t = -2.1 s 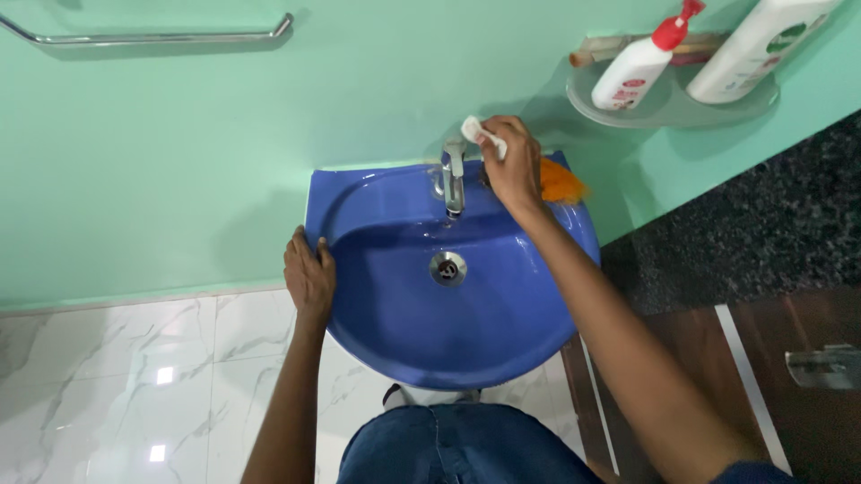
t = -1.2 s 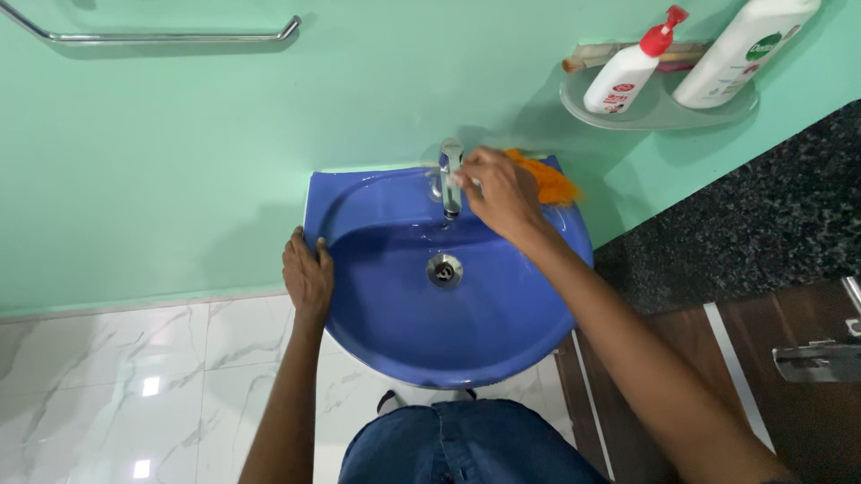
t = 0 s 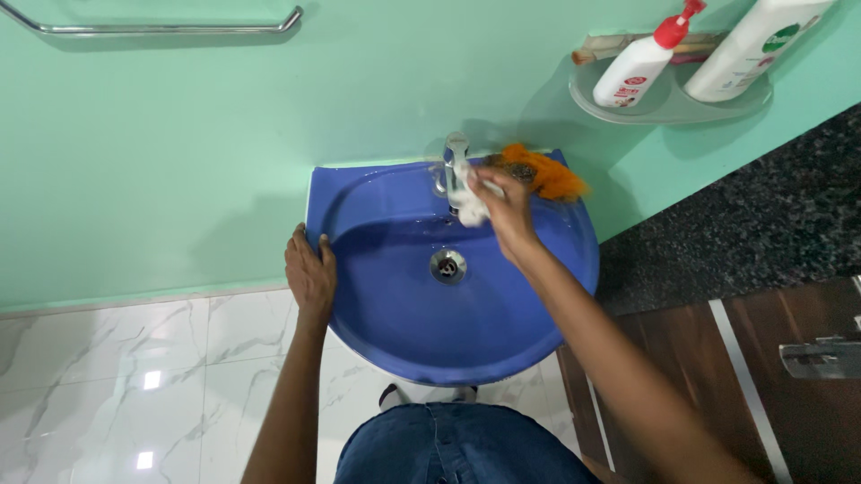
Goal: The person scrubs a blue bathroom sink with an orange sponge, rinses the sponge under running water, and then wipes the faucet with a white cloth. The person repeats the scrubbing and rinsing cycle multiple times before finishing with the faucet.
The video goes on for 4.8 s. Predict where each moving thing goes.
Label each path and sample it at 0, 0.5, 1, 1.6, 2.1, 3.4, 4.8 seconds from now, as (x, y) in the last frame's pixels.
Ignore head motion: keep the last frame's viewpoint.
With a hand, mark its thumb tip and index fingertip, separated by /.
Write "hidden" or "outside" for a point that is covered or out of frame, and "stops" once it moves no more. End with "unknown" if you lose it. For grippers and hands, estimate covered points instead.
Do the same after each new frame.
white cloth: (470, 200) (456, 179) (459, 184) (475, 203) (469, 199) (477, 220) (461, 138)
right hand: (472, 184)/(466, 180) (455, 181)/(450, 178) (456, 185)/(451, 179) (471, 186)/(468, 179) (464, 199)/(458, 184) (478, 211)/(469, 206) (476, 146)/(457, 133)

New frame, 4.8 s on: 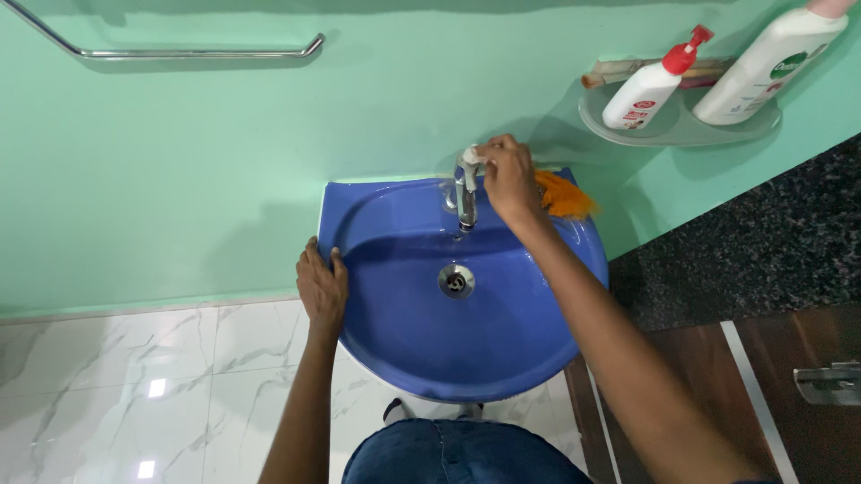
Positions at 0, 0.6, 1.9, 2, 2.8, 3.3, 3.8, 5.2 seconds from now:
white cloth: (474, 156) (449, 214) (463, 204) (464, 223) (489, 207) (491, 231) (469, 236) (482, 224)
right hand: (488, 164)/(469, 151) (458, 229)/(442, 218) (473, 215)/(460, 199) (472, 229)/(457, 220) (490, 207)/(480, 198) (493, 217)/(488, 209) (455, 239)/(458, 229) (474, 226)/(468, 215)

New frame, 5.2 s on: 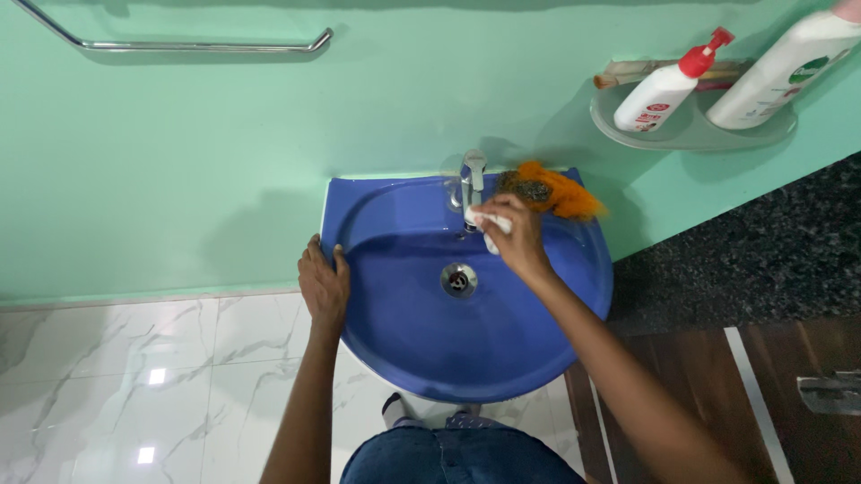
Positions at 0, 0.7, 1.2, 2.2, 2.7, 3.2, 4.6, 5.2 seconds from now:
white cloth: (488, 223) (489, 206) (488, 205) (490, 227) (486, 221) (486, 216) (486, 197) (491, 197)
right hand: (480, 225)/(474, 213) (477, 205)/(480, 197) (477, 201)/(479, 194) (481, 224)/(478, 217) (480, 221)/(477, 212) (479, 217)/(475, 209) (486, 197)/(474, 187) (488, 184)/(487, 173)

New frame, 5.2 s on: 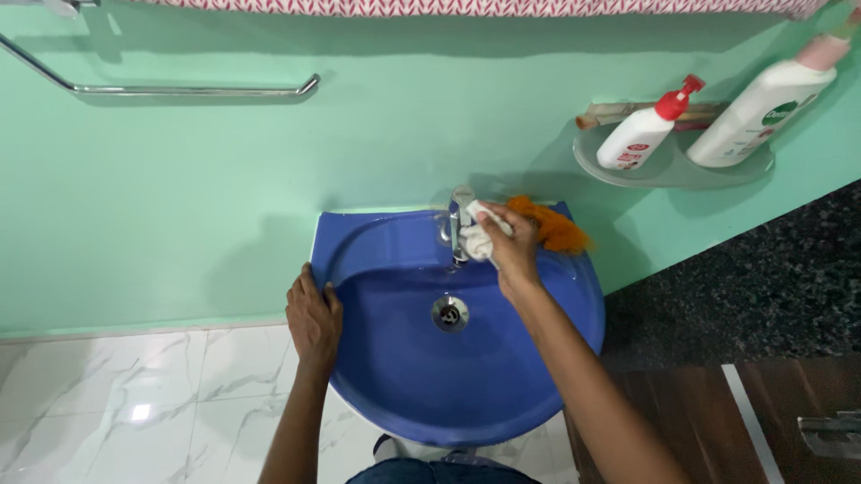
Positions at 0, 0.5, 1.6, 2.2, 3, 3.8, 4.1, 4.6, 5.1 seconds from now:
white cloth: (480, 231) (452, 222) (458, 185) (479, 218) (478, 192) (472, 191) (476, 191) (467, 184) (471, 179)
right hand: (477, 218)/(477, 207) (456, 220)/(447, 209) (458, 190)/(446, 187) (478, 199)/(466, 196) (472, 195)/(465, 190) (465, 194)/(459, 188) (470, 194)/(463, 189) (464, 200)/(457, 164) (461, 204)/(459, 157)

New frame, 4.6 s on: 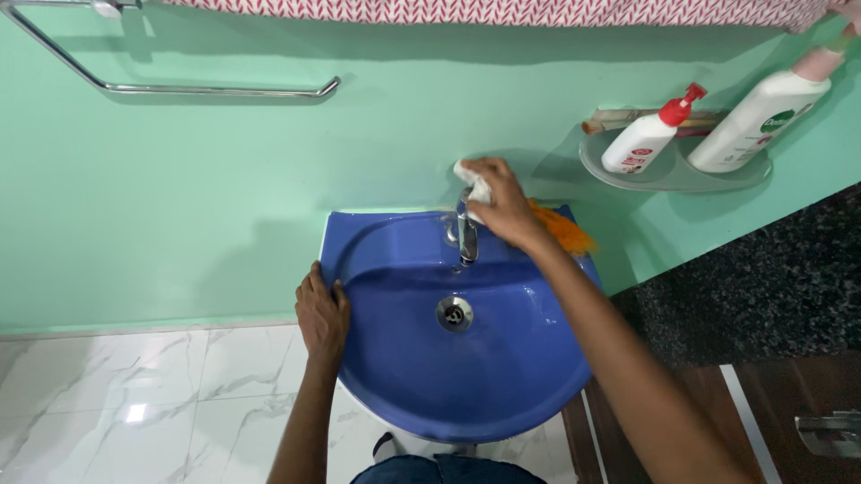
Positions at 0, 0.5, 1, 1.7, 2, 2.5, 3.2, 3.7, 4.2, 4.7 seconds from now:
white cloth: (475, 187) (480, 181) (492, 205) (487, 231) (491, 283) (466, 297) (467, 273) (511, 239) (487, 251) (486, 258)
right hand: (472, 202)/(465, 167) (469, 205)/(468, 160) (482, 222)/(469, 204) (484, 237)/(485, 208) (497, 292)/(483, 263) (471, 303)/(456, 292) (474, 295)/(462, 281) (512, 252)/(503, 226) (489, 262)/(471, 237) (490, 272)/(475, 253)

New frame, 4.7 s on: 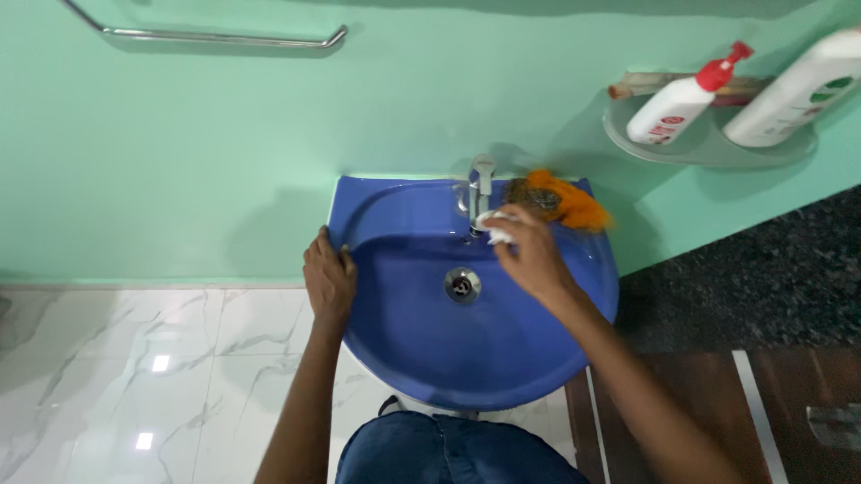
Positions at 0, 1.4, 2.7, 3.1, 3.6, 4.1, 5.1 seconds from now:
right hand: (499, 242)/(485, 222) (487, 226)/(477, 217) (486, 229)/(483, 219) (483, 226)/(481, 214) (486, 228)/(484, 215) (479, 224)/(476, 215) (492, 222)/(490, 212)

